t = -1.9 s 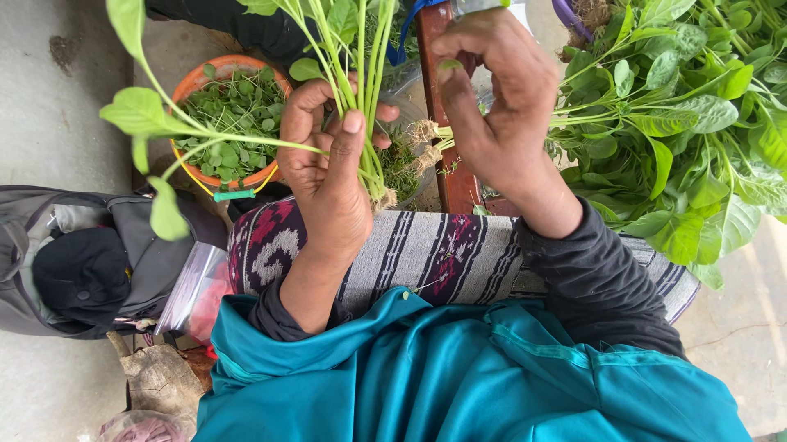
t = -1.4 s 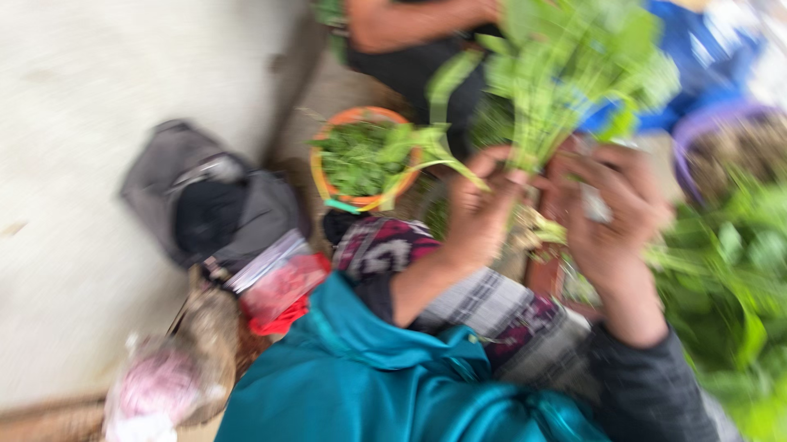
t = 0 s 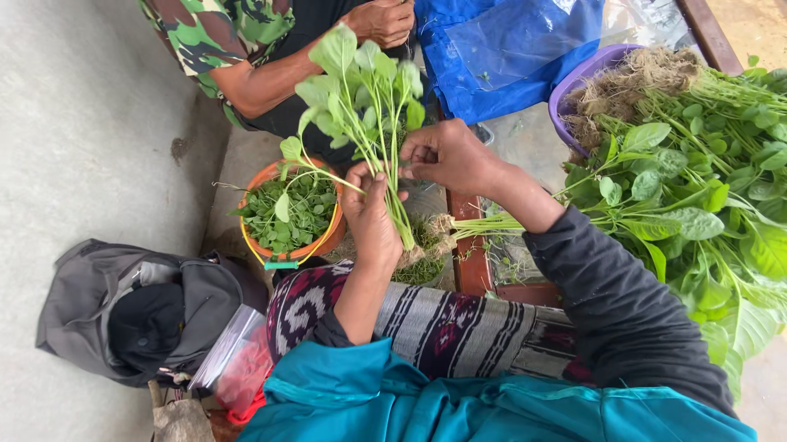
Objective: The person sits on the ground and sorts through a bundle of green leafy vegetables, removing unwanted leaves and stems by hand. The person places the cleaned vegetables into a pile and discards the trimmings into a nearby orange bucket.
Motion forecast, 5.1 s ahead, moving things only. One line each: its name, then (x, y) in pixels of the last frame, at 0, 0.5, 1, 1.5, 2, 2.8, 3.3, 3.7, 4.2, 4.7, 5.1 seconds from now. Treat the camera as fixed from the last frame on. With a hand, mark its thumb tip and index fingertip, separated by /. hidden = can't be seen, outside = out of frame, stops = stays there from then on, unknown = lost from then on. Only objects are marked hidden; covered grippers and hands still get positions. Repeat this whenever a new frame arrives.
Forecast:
bunch of leafy greens with roots: (373, 141) (367, 149) (381, 139) (390, 146) (390, 144) (379, 150) (383, 151) (381, 146) (386, 143) (353, 155) (339, 146)
left hand: (381, 171)/(379, 166) (374, 185)/(370, 172) (385, 189)/(382, 176) (383, 191)/(390, 179) (386, 191)/(392, 180) (379, 189)/(387, 177) (379, 189)/(381, 179) (378, 189)/(379, 177) (381, 191)/(383, 182) (367, 187)/(370, 178) (366, 179)/(368, 179)
right hand: (408, 173)/(409, 163) (438, 164)/(431, 152) (419, 168)/(409, 152) (412, 168)/(411, 148) (406, 174)/(402, 144) (423, 152)/(418, 141) (410, 175)/(402, 146) (403, 175)/(400, 143) (408, 167)/(402, 154) (408, 164)/(397, 148) (470, 123)/(465, 117)

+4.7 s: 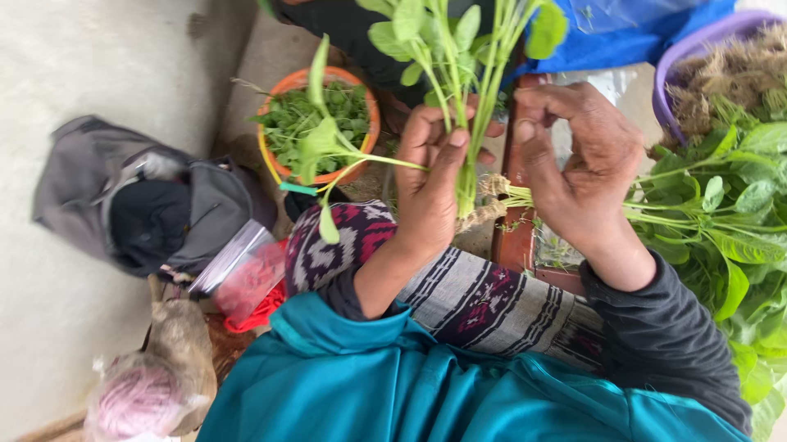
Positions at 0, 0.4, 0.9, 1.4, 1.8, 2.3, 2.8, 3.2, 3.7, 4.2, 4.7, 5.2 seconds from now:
bunch of leafy greens with roots: (455, 86) (438, 68) (394, 0) (416, 12) (480, 40) (543, 2) (561, 29) (554, 53) (546, 59) (561, 57) (552, 60) (573, 61)
left hand: (461, 134)/(466, 122) (458, 122)/(459, 122) (452, 72)/(456, 72) (463, 88)/(465, 90) (489, 107)/(491, 87) (521, 80)/(535, 57) (526, 107)/(531, 87) (532, 127)/(535, 101) (521, 147)/(525, 124) (541, 145)/(534, 100) (524, 119)/(518, 94) (538, 133)/(539, 107)
right hand: (530, 118)/(528, 93) (579, 75)/(575, 66) (518, 144)/(516, 137) (524, 148)/(521, 139) (526, 129)/(521, 121) (634, 66)/(630, 51) (591, 118)/(610, 81) (570, 118)/(599, 67) (570, 113)/(586, 88) (584, 103)/(596, 96) outside (617, 93)/(657, 56)

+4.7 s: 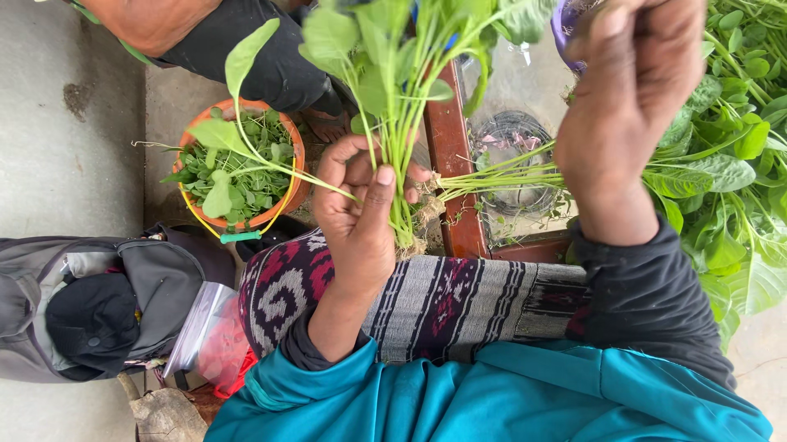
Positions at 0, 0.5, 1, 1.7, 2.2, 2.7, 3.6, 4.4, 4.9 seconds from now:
bunch of leafy greens with roots: (393, 104) (411, 102) (394, 108) (416, 112) (411, 108) (392, 107) (401, 116) (387, 112) (398, 112)
left hand: (388, 166)/(376, 143) (403, 178)/(397, 152) (383, 168)/(379, 154) (415, 176)/(401, 161) (404, 178)/(401, 162) (400, 173)/(414, 162) (397, 167)/(389, 158) (396, 166)/(372, 143) (405, 168)/(377, 139)
right hand: (603, 15)/(606, 40) (453, 129)/(468, 94) (564, 83)/(542, 75) (423, 167)/(431, 153) (422, 158)/(427, 141) (454, 137)/(463, 135) (528, 141)/(519, 136) (410, 170)/(415, 137) (427, 164)/(428, 151)

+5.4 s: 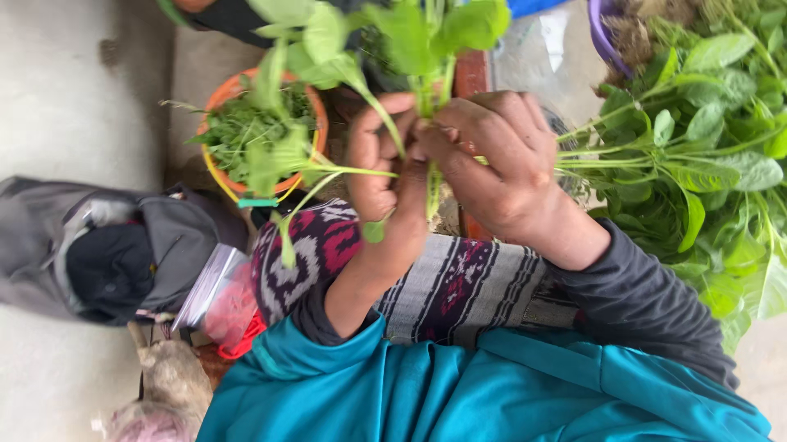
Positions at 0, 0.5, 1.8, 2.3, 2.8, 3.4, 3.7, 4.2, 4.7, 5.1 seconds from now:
bunch of leafy greens with roots: (412, 80) (276, 42) (257, 26) (282, 12) (244, 31) (276, 48) (284, 0) (286, 19) outside outside
left hand: (427, 147)/(407, 113) (347, 123)/(289, 63) (358, 115)/(271, 63) (355, 113)/(293, 69) (330, 138)/(279, 89) (272, 100)/(247, 38) (356, 48)/outside (323, 47)/outside (361, 51)/outside (337, 51)/(299, 38)
right hand: (437, 150)/(422, 125) (399, 83)/(371, 70) (388, 56)/(360, 30) (395, 52)/(399, 53) (352, 80)/(368, 75) (414, 41)/outside (400, 30)/(392, 7) (364, 115)/(363, 18) (390, 82)/(373, 29) (417, 48)/outside

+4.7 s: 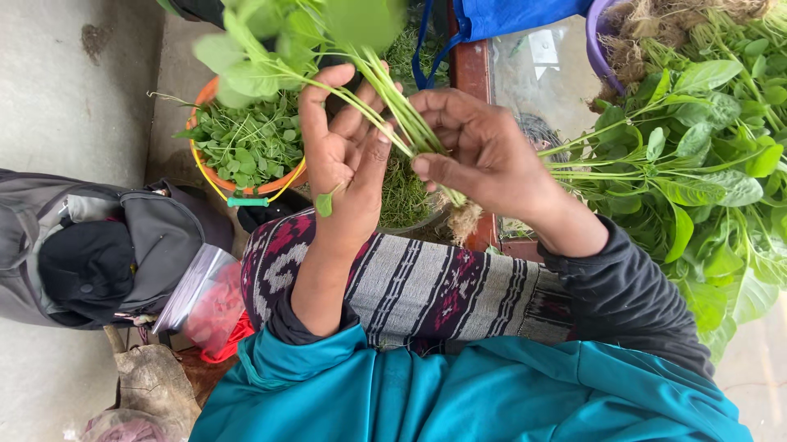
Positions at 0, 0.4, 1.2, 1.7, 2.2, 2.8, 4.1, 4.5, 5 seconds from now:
bunch of leafy greens with roots: (363, 74) (384, 46) (338, 54) (328, 87) (331, 83) (342, 81) (728, 168) (779, 68) outside
left hand: (390, 130)/(342, 75) (365, 128)/(325, 108) (390, 135)/(405, 101) (359, 132)/(377, 110) (365, 130)/(383, 108) (383, 127)/(404, 104) (757, 140)/(761, 136) outside outside
right hand: (418, 162)/(403, 109) (448, 131)/(454, 80) (420, 152)/(408, 112) outside outside (541, 83)/outside (542, 399)/(535, 397) (589, 339)/(584, 336) (612, 268)/(609, 263)

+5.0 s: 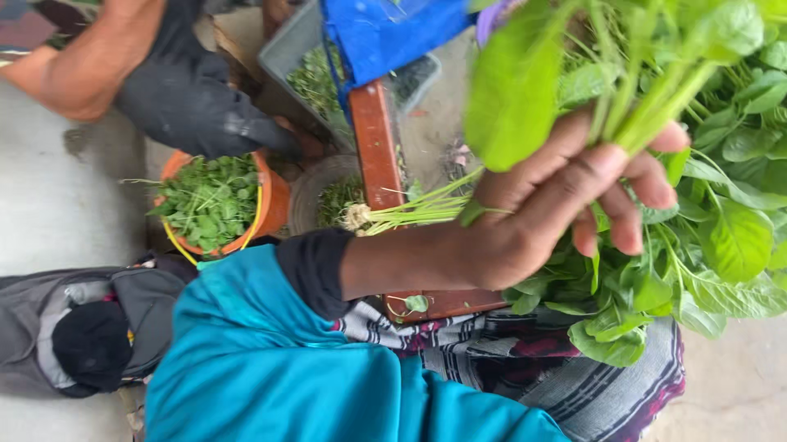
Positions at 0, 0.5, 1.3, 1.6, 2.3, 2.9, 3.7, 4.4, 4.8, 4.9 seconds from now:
bunch of leafy greens with roots: (639, 92) (656, 111) (510, 212) (465, 202) (478, 157) (495, 165) (490, 160) (487, 158) (488, 162) (489, 164)
left hand: (606, 141)/(666, 130) (617, 191)/(671, 177) (476, 290)/(539, 206) (456, 278)/(491, 219) (434, 245)/(463, 220) (453, 248)/(471, 233) (440, 239)/(446, 227) (449, 250)/(450, 226) (449, 250)/(460, 215) (447, 252)/(460, 209)
right hand: (600, 244)/(597, 239) (607, 247)/(604, 238) (707, 335)/(728, 320) (578, 230)/(573, 218) (501, 254)/(483, 230) (495, 247)/(482, 233) (501, 223)/(495, 212) (519, 222)/(548, 194) (504, 238)/(527, 223) (504, 240)/(528, 222)

